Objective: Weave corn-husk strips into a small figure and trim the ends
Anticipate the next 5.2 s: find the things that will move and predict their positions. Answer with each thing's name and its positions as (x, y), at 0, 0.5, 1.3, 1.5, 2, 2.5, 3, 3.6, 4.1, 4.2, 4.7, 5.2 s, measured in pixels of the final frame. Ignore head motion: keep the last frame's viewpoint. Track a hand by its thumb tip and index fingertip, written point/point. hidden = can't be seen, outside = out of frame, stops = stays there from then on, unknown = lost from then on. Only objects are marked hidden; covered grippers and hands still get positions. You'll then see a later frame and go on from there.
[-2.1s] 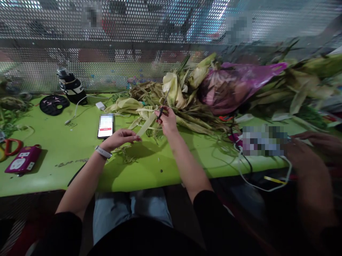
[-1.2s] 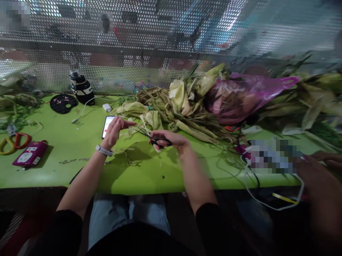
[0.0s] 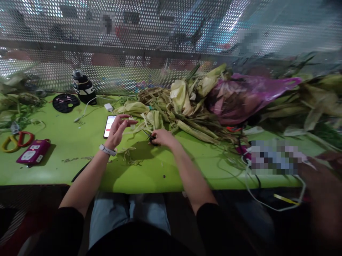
small black-handled scissors: (151, 137) (151, 142) (151, 142) (151, 142) (152, 138) (153, 125) (151, 134) (146, 138) (147, 133) (146, 133) (147, 138) hidden
pale green corn-husk strip: (131, 122) (141, 130) (142, 130) (140, 129) (132, 126) (129, 122) (128, 120) (135, 126) (133, 126) (132, 126) (128, 134) (135, 135)
left hand: (127, 122)/(130, 118) (134, 130)/(138, 134) (144, 136)/(144, 135) (138, 128)/(135, 129) (133, 124)/(132, 125) (129, 122)/(127, 122) (129, 119)/(129, 123) (136, 124)/(134, 127) (135, 124)/(134, 127) (134, 123)/(133, 125) (133, 122)/(132, 121) (138, 127)/(137, 127)
right hand: (150, 144)/(152, 140) (147, 122)/(144, 130) (144, 125)/(146, 131) (147, 132)/(150, 134) (153, 145)/(153, 137) (155, 133)/(154, 123) (146, 135)/(146, 128) (140, 143)/(142, 135) (141, 138)/(144, 133) (141, 139)/(145, 133) (147, 143)/(150, 139) (139, 137)/(135, 135)

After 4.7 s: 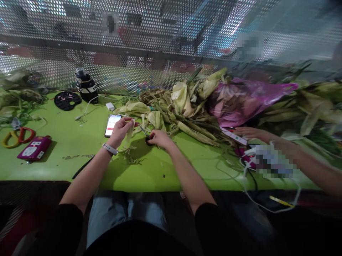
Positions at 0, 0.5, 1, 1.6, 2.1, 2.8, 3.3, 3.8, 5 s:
pale green corn-husk strip: (129, 133) (136, 134) (141, 141) (142, 141) (142, 142) (140, 142) (140, 142) (140, 140) (138, 140)
left hand: (135, 121)/(134, 121) (139, 126)/(139, 126) (143, 130)/(143, 128) (141, 132)/(144, 130) (142, 133)/(143, 132) (143, 132)/(139, 131) (142, 133)/(141, 129) (141, 131)/(140, 129) (142, 130)/(140, 131)
right hand: (147, 142)/(150, 138) (140, 136)/(136, 134) (143, 131)/(144, 133) (145, 131)/(144, 131) (145, 131)/(145, 132) (143, 132)/(144, 132) (143, 131)/(143, 132) (142, 133)/(143, 131) (144, 130)/(144, 132)

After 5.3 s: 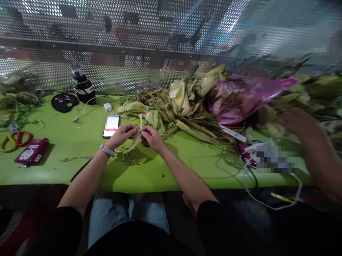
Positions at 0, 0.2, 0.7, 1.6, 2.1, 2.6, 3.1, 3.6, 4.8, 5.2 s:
pale green corn-husk strip: (136, 140) (135, 140) (134, 140) (137, 141) (137, 140) (135, 137) (136, 136) (136, 137) (138, 132) (138, 132)
right hand: (140, 131)/(142, 134) (141, 131)/(142, 134) (140, 131)/(141, 131) (141, 129)/(142, 133) (141, 130)/(140, 131) (140, 132)/(137, 131) stops

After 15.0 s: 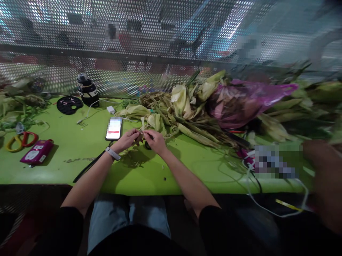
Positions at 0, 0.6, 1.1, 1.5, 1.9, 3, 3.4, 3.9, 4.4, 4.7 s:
right hand: (143, 134)/(140, 133) (143, 135)/(142, 134) (143, 134)/(141, 134) (142, 134)/(141, 133) (143, 135)/(139, 134) (144, 136)/(139, 131) (142, 139)/(137, 132) (143, 134)/(144, 138) (143, 135)/(141, 134) (143, 136)/(141, 135)

